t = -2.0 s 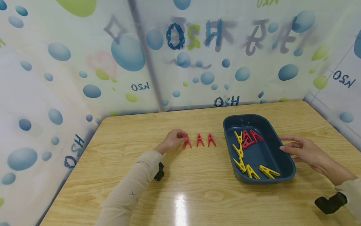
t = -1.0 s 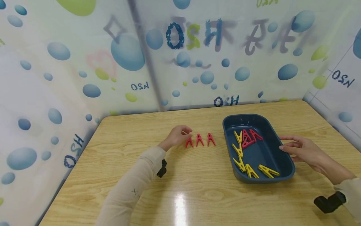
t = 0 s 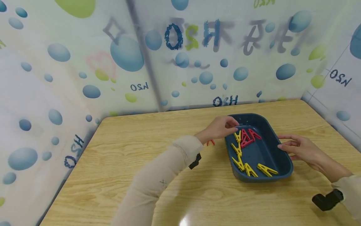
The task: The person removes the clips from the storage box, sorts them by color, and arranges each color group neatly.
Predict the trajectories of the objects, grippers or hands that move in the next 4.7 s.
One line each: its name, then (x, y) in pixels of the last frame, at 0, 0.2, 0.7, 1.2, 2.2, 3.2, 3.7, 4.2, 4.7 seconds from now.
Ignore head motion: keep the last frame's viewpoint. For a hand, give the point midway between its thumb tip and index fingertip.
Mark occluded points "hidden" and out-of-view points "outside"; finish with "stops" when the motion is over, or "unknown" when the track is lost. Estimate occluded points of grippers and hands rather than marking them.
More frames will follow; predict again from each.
red plastic clip: (246, 143) (246, 143) (246, 143) (248, 144) (251, 146) (254, 150) (256, 152) (252, 145) (238, 131)
left hand: (235, 128) (245, 130) (252, 138) (253, 142) (250, 145) (250, 151) (251, 152) (249, 145) (232, 131)

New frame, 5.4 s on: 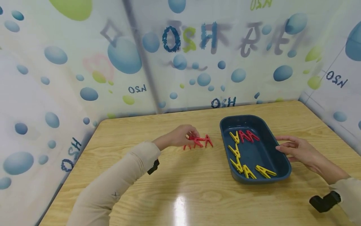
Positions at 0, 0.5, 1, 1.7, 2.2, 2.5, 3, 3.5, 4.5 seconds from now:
red plastic clip: (197, 140) (176, 143) (173, 146) (173, 147) (174, 147) (175, 146) stops
left hand: (194, 141) (173, 144) (170, 148) (169, 145) (170, 146) (170, 145) (170, 142) stops

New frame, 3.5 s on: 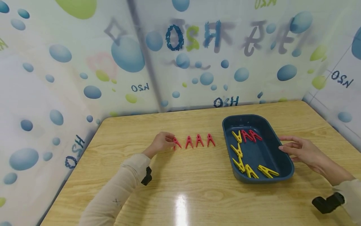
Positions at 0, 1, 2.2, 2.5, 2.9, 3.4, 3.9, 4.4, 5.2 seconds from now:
left hand: (172, 141) (174, 140) (178, 132) (188, 128) (218, 128) (245, 127) (252, 121) (249, 128) (248, 133)

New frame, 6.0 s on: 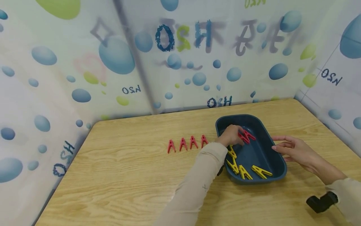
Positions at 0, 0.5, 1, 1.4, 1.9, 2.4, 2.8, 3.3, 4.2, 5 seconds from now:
red plastic clip: (244, 138) (246, 144) (247, 146) (248, 145) (248, 145) (248, 146) (248, 147) (247, 145) (246, 144) (248, 143)
left hand: (241, 139) (243, 144) (246, 140) (245, 142) (245, 143) (245, 143) (246, 144) (246, 146) (245, 147) (246, 141)

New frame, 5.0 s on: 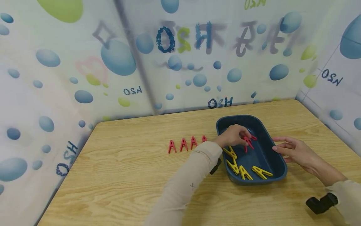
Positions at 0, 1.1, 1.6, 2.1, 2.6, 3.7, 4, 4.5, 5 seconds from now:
red plastic clip: (248, 143) (234, 141) (207, 142) (182, 146) (162, 147) stops
left hand: (247, 142) (231, 139) (204, 137) (178, 141) (160, 141) stops

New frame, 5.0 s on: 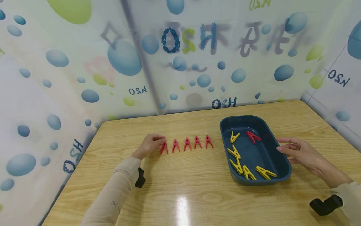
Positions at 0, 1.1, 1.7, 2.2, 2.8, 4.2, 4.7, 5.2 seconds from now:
red plastic clip: (253, 136) (253, 136) (253, 136) (253, 136) (253, 136) (257, 145) stops
left hand: (161, 139) (203, 121) (244, 131) (250, 132) (250, 133) (252, 146) stops

